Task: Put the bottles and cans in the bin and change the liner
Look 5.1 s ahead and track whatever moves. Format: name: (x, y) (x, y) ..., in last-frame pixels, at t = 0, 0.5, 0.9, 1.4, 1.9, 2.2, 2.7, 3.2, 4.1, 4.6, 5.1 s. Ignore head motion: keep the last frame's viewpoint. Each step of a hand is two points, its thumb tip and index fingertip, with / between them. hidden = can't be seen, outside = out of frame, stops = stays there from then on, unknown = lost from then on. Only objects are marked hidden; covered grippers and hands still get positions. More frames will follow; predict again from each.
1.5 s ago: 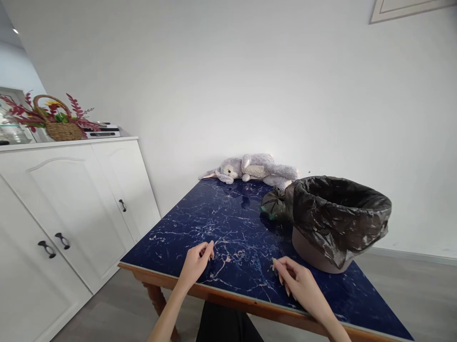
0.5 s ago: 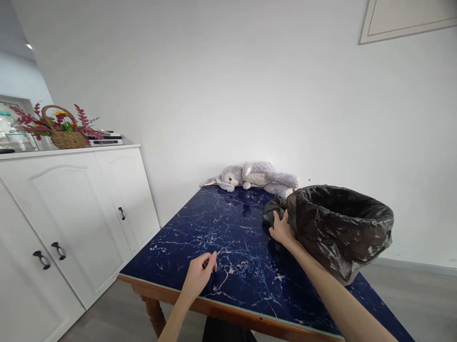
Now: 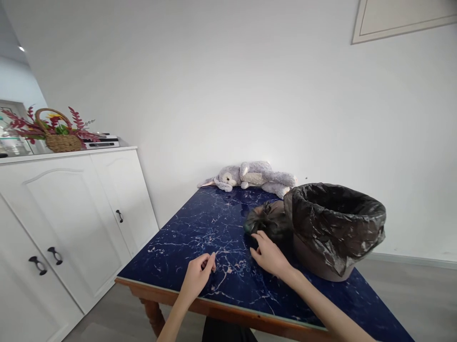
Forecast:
black plastic bag: (268, 226) (259, 248) (244, 251) (247, 249) (243, 248) (234, 247) (240, 257) (240, 262) (238, 264) (238, 262) (244, 257)
clear plastic bottle with teal cap: hidden hidden hidden hidden hidden hidden (236, 281) (246, 270) (175, 237) (165, 227) (169, 226)
left hand: (216, 254)/(212, 274) (249, 253)/(248, 238) (208, 241)/(207, 233) (229, 253)/(231, 243) (223, 256)/(229, 246) (223, 242)/(221, 232) (222, 296)/(213, 295) (237, 285)/(237, 262) (163, 221)/(164, 216) (173, 218)/(160, 213) (215, 270)/(224, 266)
right hand: (253, 248)/(249, 237) (271, 240)/(262, 228) (273, 237)/(270, 233) (256, 258)/(243, 241) (256, 285)/(238, 275) (240, 249)/(236, 237) (243, 297)/(253, 295) (272, 284)/(256, 254) (268, 271)/(266, 256) (268, 269)/(265, 256) (267, 267)/(265, 253)

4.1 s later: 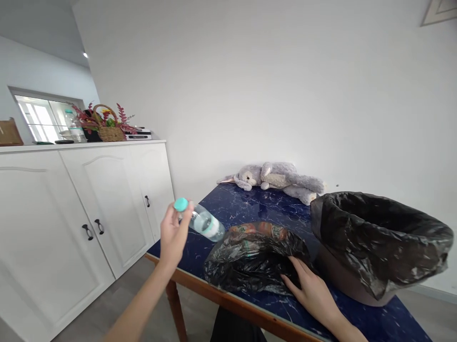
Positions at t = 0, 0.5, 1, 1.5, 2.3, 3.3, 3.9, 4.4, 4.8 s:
black plastic bag: (257, 258) (256, 257) (261, 253) (261, 252) (248, 275) (251, 277) (252, 277) (262, 277) (256, 264)
clear plastic bottle with teal cap: (203, 221) (189, 213) (198, 209) stops
clear plastic bottle with teal cap: hidden hidden hidden (249, 247) (186, 206) (183, 223) stops
left hand: (192, 206)/(192, 202) (196, 206)/(185, 199) (235, 259)/(243, 257) (246, 254)/(241, 245) (186, 217)/(174, 202) (185, 229)/(194, 224) (219, 251)/(230, 250) (260, 266)/(268, 249) unknown
right hand: (286, 272)/(285, 257) (286, 270)/(284, 257) (285, 267)/(284, 253) (287, 264)/(284, 250) (286, 266)/(284, 249) (285, 268)/(283, 251) (285, 270)/(281, 254) (273, 258)/(263, 252) (268, 250)/(262, 243)

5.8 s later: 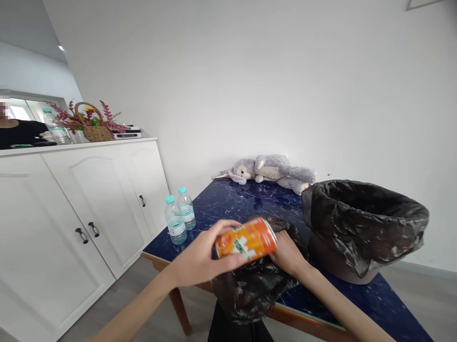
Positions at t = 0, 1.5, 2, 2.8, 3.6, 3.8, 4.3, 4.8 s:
black plastic bag: (257, 277) (249, 266) (251, 263) (252, 250) (255, 260) (254, 259) (256, 263) (257, 267)
orange soda can: (246, 241) (209, 216) (224, 209) stops
orange soda can: hidden hidden hidden (260, 223) (217, 220) (204, 219) (194, 237) (197, 234)
left hand: (244, 258)/(241, 228) (207, 219)/(210, 208) (235, 203)/(236, 200) (260, 231)/(263, 219) unknown
right hand: (268, 242)/(265, 241) (276, 250)/(270, 248) (277, 241)/(269, 235) (272, 227)/(263, 218) (276, 236)/(276, 228) (276, 237)/(276, 229) stops

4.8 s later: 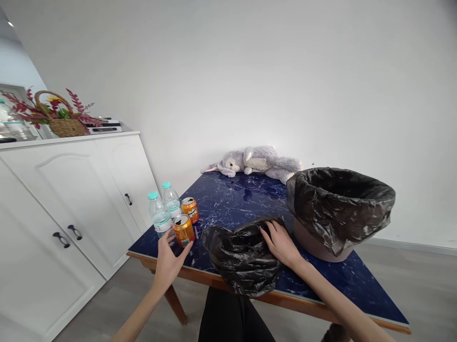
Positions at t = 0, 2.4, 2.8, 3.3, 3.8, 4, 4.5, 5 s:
black plastic bag: (244, 256) (229, 273) (236, 269) (239, 264) (239, 269) (240, 263) (243, 248) (243, 243)
left hand: (189, 241)/(173, 229) (202, 208)/(202, 203) (206, 229)/(206, 210) (228, 249)/(234, 238) (224, 240)/(229, 232) (231, 242)/(228, 223) (216, 250)/(221, 232) (209, 266)/(213, 239)
right hand: (263, 230)/(263, 222) (266, 270)/(260, 267) (280, 265)/(269, 255) (251, 245)/(244, 228) (253, 243)/(253, 229) (236, 243)/(244, 227) (257, 328)/(232, 264) (280, 243)/(265, 236)

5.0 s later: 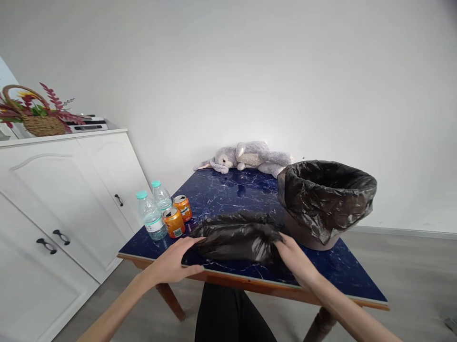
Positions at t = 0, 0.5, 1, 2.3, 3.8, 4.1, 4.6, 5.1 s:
black plastic bag: (236, 239) (239, 241) (234, 228) (241, 246) (235, 238) (240, 236) stops
left hand: (202, 264)/(206, 238) (216, 246)/(227, 231) (218, 239)/(220, 224) (233, 265)/(240, 240) (223, 230)/(222, 234) (220, 226)/(219, 222) (232, 253)/(238, 232) (212, 233)/(216, 222)
right hand: (271, 237)/(257, 231) (238, 258)/(233, 231) (243, 227)/(244, 216) (244, 229)/(244, 227) (249, 228)/(244, 219) (233, 247)/(233, 230) (236, 246)/(236, 230) (224, 266)/(229, 243)

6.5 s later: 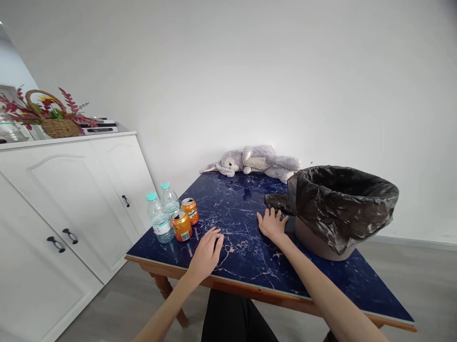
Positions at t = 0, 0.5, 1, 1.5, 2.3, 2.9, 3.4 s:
right hand: (260, 214)/(268, 210) (262, 249)/(263, 233) (273, 257)/(270, 243) stops

